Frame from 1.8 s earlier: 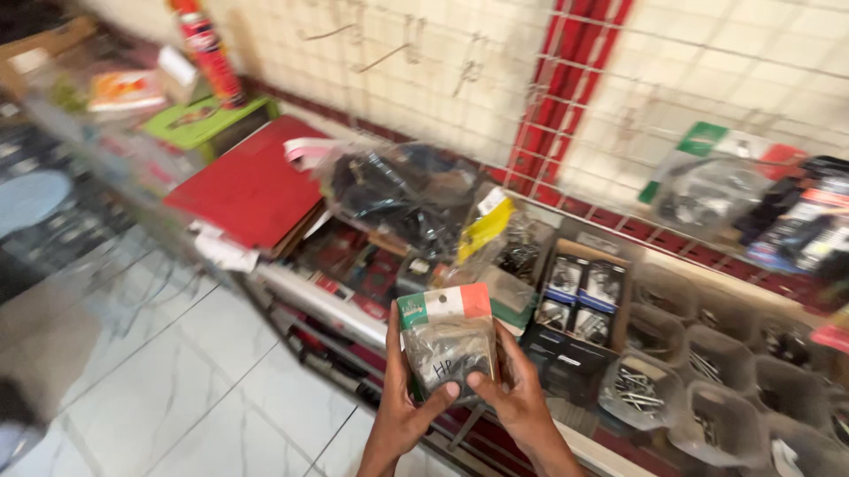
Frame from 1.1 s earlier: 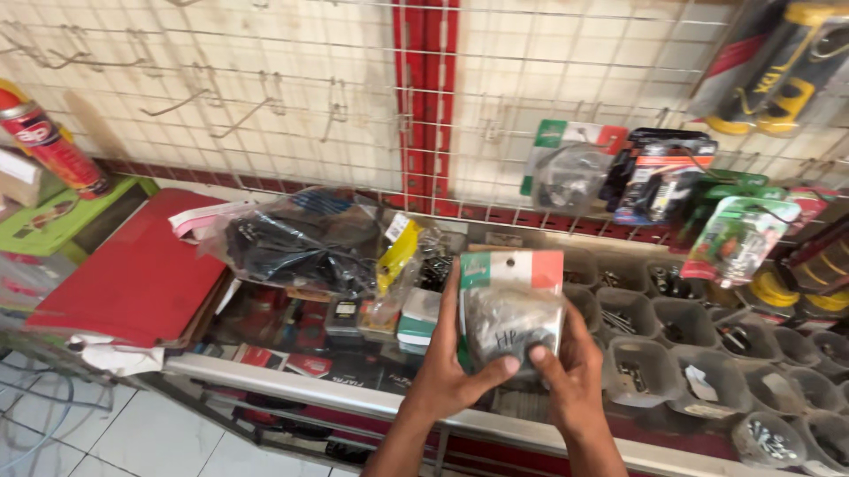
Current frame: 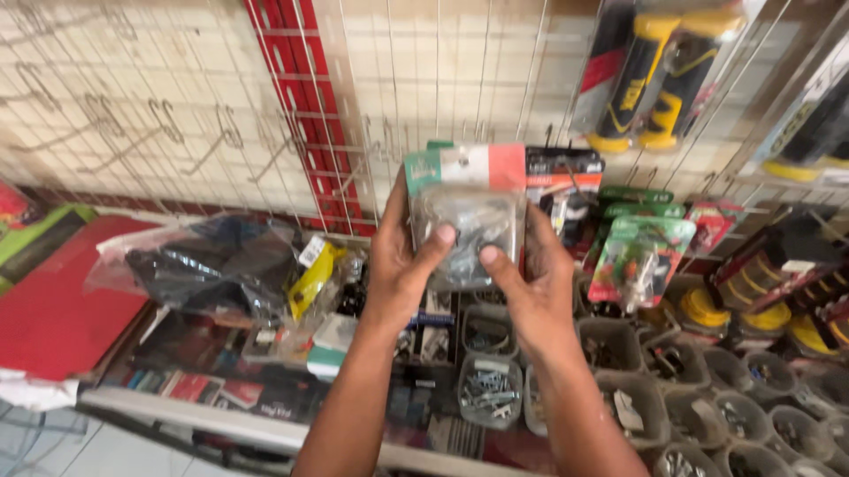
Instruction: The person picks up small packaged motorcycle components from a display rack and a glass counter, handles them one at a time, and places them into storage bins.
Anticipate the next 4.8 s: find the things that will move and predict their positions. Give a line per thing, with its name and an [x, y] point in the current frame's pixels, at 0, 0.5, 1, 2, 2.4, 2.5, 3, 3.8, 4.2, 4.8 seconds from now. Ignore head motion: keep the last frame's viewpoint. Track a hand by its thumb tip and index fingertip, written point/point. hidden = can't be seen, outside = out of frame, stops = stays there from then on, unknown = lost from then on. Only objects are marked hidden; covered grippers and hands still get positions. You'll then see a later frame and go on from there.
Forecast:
clear HP packet with green-white-red header: [467, 216] [472, 214] [477, 210] [478, 204] [470, 203] [456, 191] [456, 191] [456, 191] hidden hidden
left hand: [452, 229]/[415, 161] [480, 244]/[430, 163] [485, 254]/[436, 176] [487, 249]/[434, 182] [477, 255]/[423, 191] [468, 264]/[413, 203] [441, 302]/[396, 252] [371, 399]/[322, 366] outside outside
right hand: [484, 247]/[509, 195] [488, 246]/[510, 200] [493, 252]/[537, 205] [496, 248]/[541, 211] [490, 262]/[538, 226] [484, 272]/[531, 234] [461, 308]/[474, 276] [387, 389]/[379, 355] outside/[314, 472] outside

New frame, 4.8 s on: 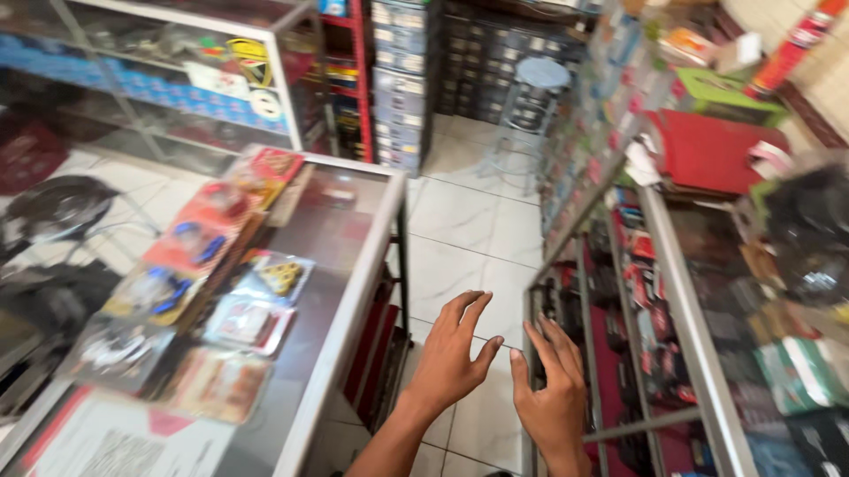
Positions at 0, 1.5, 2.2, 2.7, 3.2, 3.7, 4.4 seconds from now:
black blister card with metal part: [119, 352] [119, 352] [119, 352] [119, 352] [107, 353] [86, 363] [214, 316]
left hand: [499, 341]/[487, 295] [199, 354]/[161, 342] [14, 422]/outside [35, 401]/[7, 423] [44, 395]/[38, 404] [20, 409]/[24, 405] [124, 363]/[136, 357]
right hand: [514, 353]/[528, 323] [226, 350]/[201, 329] [54, 411]/outside [56, 409]/[5, 397] [68, 410]/[7, 393] [42, 363]/[15, 335] [187, 311]/[181, 303]

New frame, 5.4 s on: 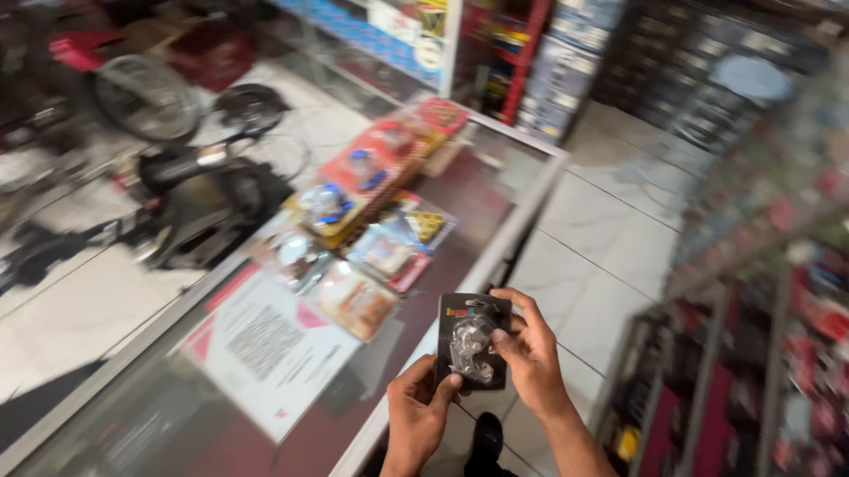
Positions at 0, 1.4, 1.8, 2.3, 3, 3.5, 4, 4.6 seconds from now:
black blister card with metal part: [474, 342] [781, 356] outside outside outside outside outside outside
left hand: [459, 376]/[461, 370] [759, 350]/[764, 350] outside outside outside outside outside outside
right hand: [493, 331]/[494, 295] [805, 385]/[792, 382] outside outside outside outside outside outside

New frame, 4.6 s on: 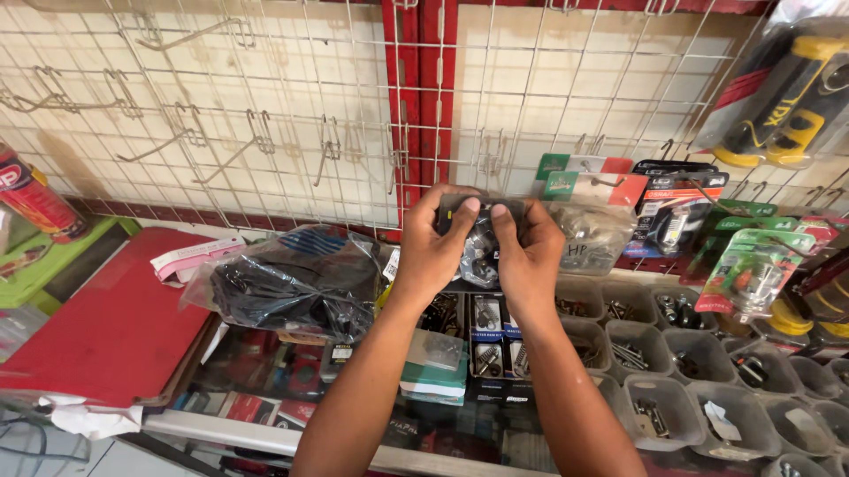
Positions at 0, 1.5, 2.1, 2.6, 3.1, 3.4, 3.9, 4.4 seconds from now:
black blister card with metal part: [482, 242] [506, 184] [509, 173] [494, 168] [487, 159] [469, 155] stops
left hand: [475, 200]/[477, 197] [483, 163]/[466, 144] [474, 166]/[465, 140] [467, 171]/[452, 142] [463, 186]/[451, 155] [463, 214]/[455, 183] [438, 283]/[427, 244] [417, 339]/[397, 302]
right hand: [499, 207]/[496, 212] [472, 231]/[494, 181] [475, 226]/[495, 176] [468, 229]/[492, 173] [458, 224]/[487, 170] [452, 246]/[480, 191] [447, 305]/[450, 253] [431, 351]/[425, 302]

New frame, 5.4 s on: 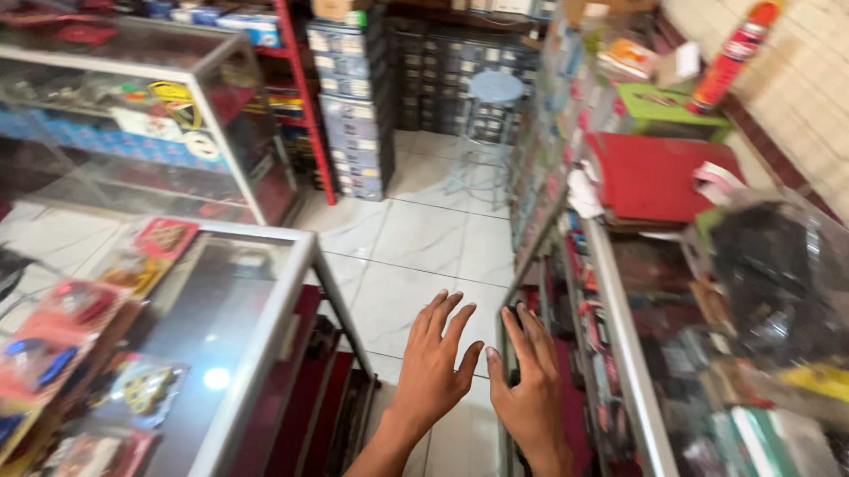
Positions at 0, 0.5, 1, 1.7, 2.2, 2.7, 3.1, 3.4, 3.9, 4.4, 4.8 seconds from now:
left hand: [479, 342]/[471, 305] [301, 354]/[280, 322] [180, 386]/[142, 363] [128, 413]/[81, 399] outside outside outside outside outside outside outside
right hand: [491, 350]/[506, 309] [311, 344]/[305, 304] [196, 374]/[172, 338] [142, 397]/[110, 372] [26, 474]/outside outside outside outside outside outside outside

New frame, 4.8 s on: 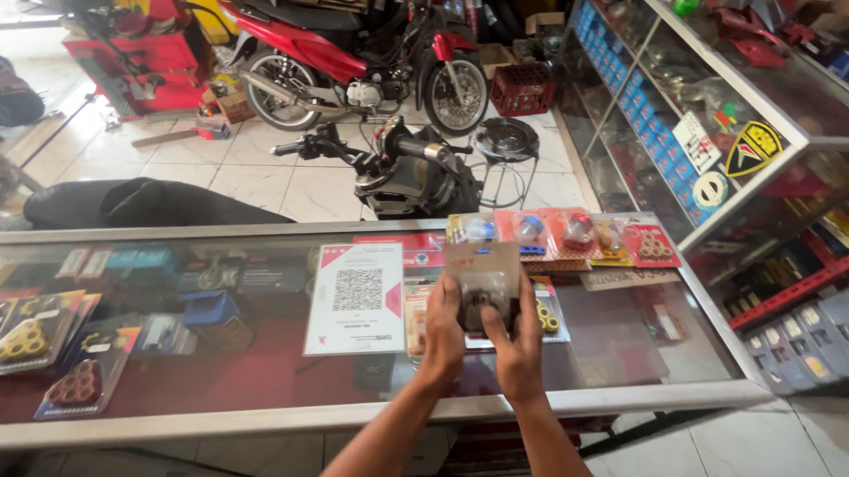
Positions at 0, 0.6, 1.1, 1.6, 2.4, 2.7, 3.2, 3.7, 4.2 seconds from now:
grey-white blister card with dark part: [483, 289] [572, 354] [589, 388] [558, 453] outside outside outside outside hidden
left hand: [448, 277]/[471, 266] [563, 333]/[563, 298] [572, 349]/[588, 333] [546, 398]/[572, 387] outside outside outside outside unknown
right hand: [485, 307]/[510, 262] [571, 381]/[587, 331] [579, 445]/[637, 370] outside/[613, 445] outside outside outside outside unknown

